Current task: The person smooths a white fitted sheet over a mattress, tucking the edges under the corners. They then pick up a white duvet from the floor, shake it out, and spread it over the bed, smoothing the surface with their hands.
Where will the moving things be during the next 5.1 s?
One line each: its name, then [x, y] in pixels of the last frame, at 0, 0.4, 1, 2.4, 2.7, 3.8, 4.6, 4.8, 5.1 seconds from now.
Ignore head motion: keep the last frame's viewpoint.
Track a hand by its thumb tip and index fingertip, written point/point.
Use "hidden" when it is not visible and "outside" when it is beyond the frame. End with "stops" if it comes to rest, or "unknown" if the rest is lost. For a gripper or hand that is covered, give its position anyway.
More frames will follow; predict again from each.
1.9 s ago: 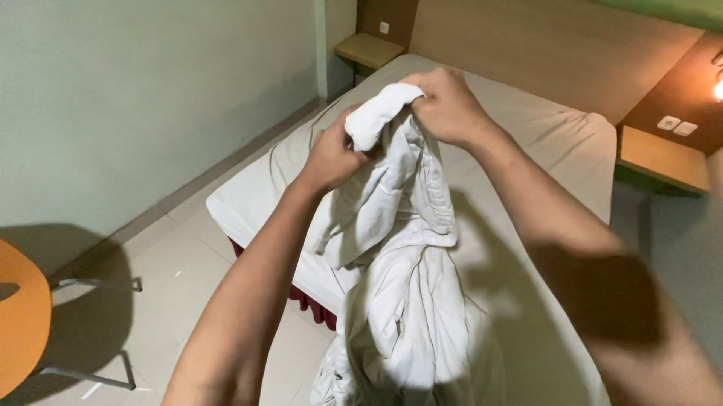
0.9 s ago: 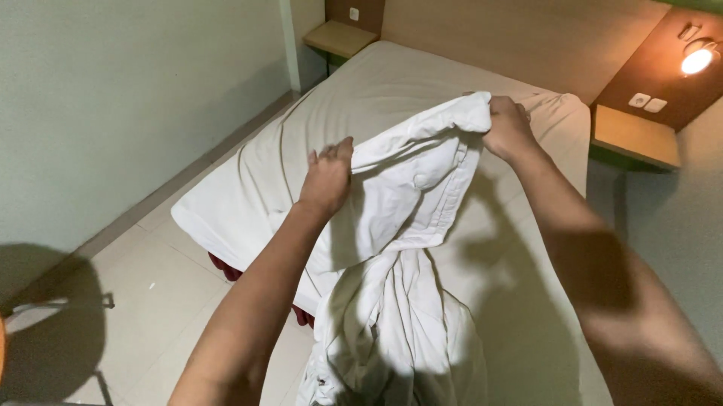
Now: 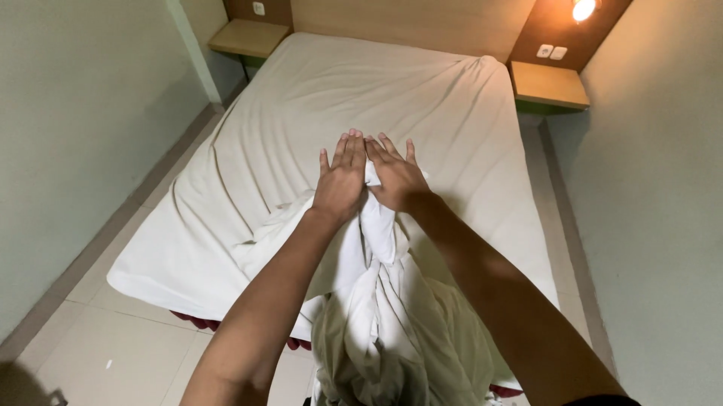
white duvet: [384, 293] [366, 281] [371, 285] [381, 272] [385, 276] [374, 275] [367, 247] [368, 270] [365, 281]
left hand: [356, 182]/[358, 135] [357, 183]/[337, 133] [344, 178]/[352, 137] [285, 179]/[270, 135] [335, 162]/[337, 123] [330, 224]/[316, 196] [285, 92]/[289, 64] [324, 129]/[326, 99] [348, 137]/[349, 103]
right hand: [374, 191]/[369, 144] [399, 145]/[384, 101] [409, 204]/[434, 134] [507, 171]/[509, 121] [478, 201]/[497, 153] [408, 159]/[386, 100] [465, 142]/[458, 87] [427, 174]/[437, 123] [354, 179]/[370, 113]

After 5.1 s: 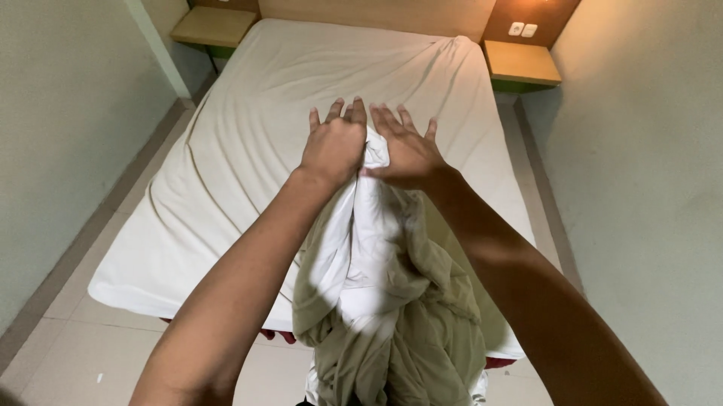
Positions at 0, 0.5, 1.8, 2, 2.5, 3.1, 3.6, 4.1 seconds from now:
white duvet: [384, 282] [373, 273] [355, 243] [359, 260] [357, 287] [359, 282] [340, 257] [306, 217]
left hand: [354, 135]/[352, 98] [304, 231]/[304, 221] [217, 80]/[217, 84] [247, 121]/[250, 114] [320, 144]/[321, 118] [275, 229]/[275, 213] [162, 140]/[156, 126] outside
right hand: [364, 178]/[375, 108] [414, 131]/[388, 89] [452, 146]/[444, 110] [430, 162]/[451, 133] [337, 162]/[337, 127] [365, 128]/[339, 103] [381, 128]/[365, 100] [402, 86]/[390, 62]

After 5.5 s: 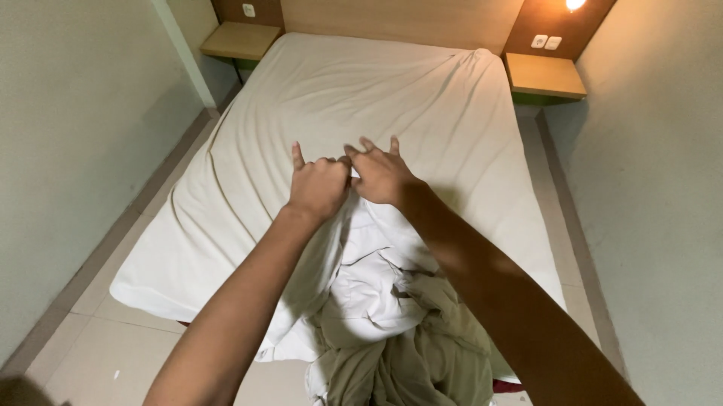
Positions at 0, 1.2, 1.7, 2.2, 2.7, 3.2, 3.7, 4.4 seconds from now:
white duvet: [378, 304] [394, 317] [382, 321] [391, 319] [387, 304] [381, 313] [374, 311] [363, 293]
left hand: [346, 181]/[343, 169] [333, 245]/[331, 236] [355, 258]/[359, 237] [307, 251]/[306, 214] [272, 226]/[271, 206] [279, 234]/[277, 211] [302, 239]/[303, 214] [261, 227]/[260, 200]
right hand: [353, 185]/[350, 141] [420, 213]/[411, 185] [376, 250]/[359, 220] [399, 235]/[388, 202] [436, 234]/[425, 201] [435, 248]/[434, 217] [334, 272]/[345, 216] [356, 220]/[344, 196]

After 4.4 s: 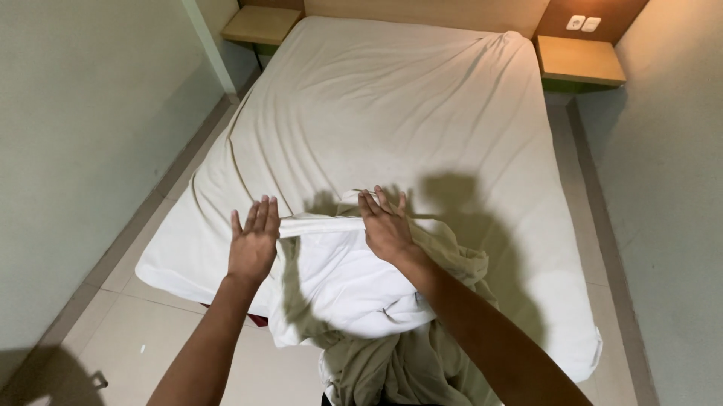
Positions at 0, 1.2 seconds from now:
white duvet: [378, 304] [360, 280]
left hand: [272, 229]/[272, 200] [241, 197]/[234, 165]
right hand: [374, 224]/[363, 196] [350, 198]/[351, 164]

